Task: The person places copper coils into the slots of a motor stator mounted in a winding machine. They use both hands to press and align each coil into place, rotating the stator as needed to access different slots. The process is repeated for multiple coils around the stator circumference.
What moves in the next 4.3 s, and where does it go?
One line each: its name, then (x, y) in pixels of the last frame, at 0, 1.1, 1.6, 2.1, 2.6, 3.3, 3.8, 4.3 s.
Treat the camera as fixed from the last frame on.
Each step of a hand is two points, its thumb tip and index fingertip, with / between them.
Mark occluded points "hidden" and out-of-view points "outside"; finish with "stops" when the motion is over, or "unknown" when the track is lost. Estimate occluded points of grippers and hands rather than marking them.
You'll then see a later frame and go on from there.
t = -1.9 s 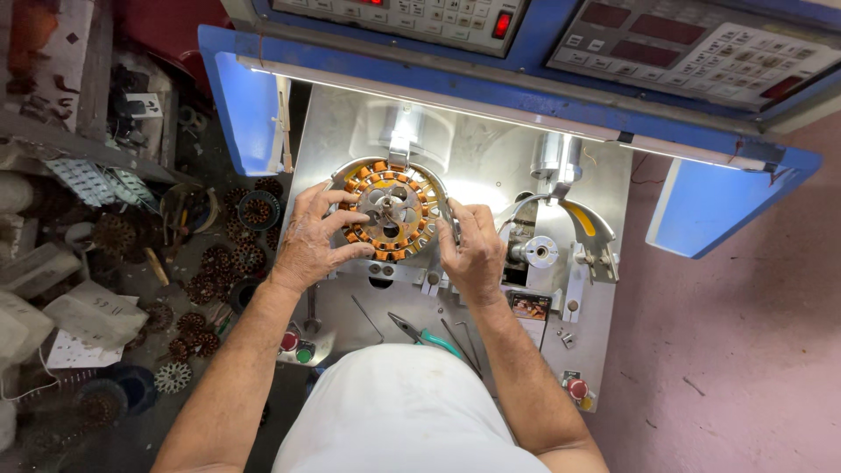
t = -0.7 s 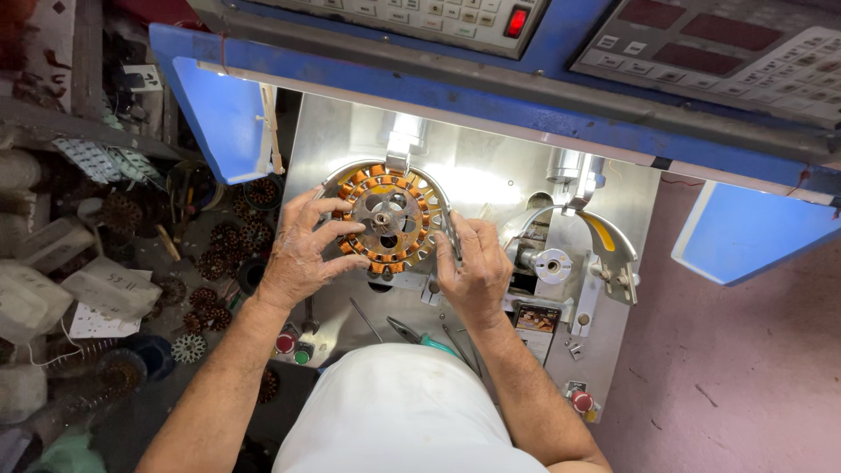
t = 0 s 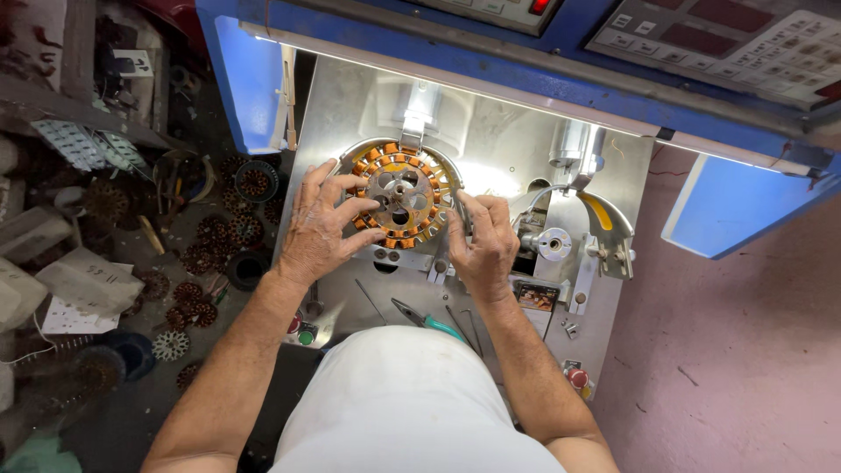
round motor stator with copper coils: (397, 196) (386, 201) stops
left hand: (381, 241)/(373, 211) (365, 242)/(364, 222) stops
right hand: (451, 213)/(460, 194) (416, 214)/(420, 206) (421, 206)/(417, 189) (422, 209)/(414, 193) (425, 213)/(416, 195) stops

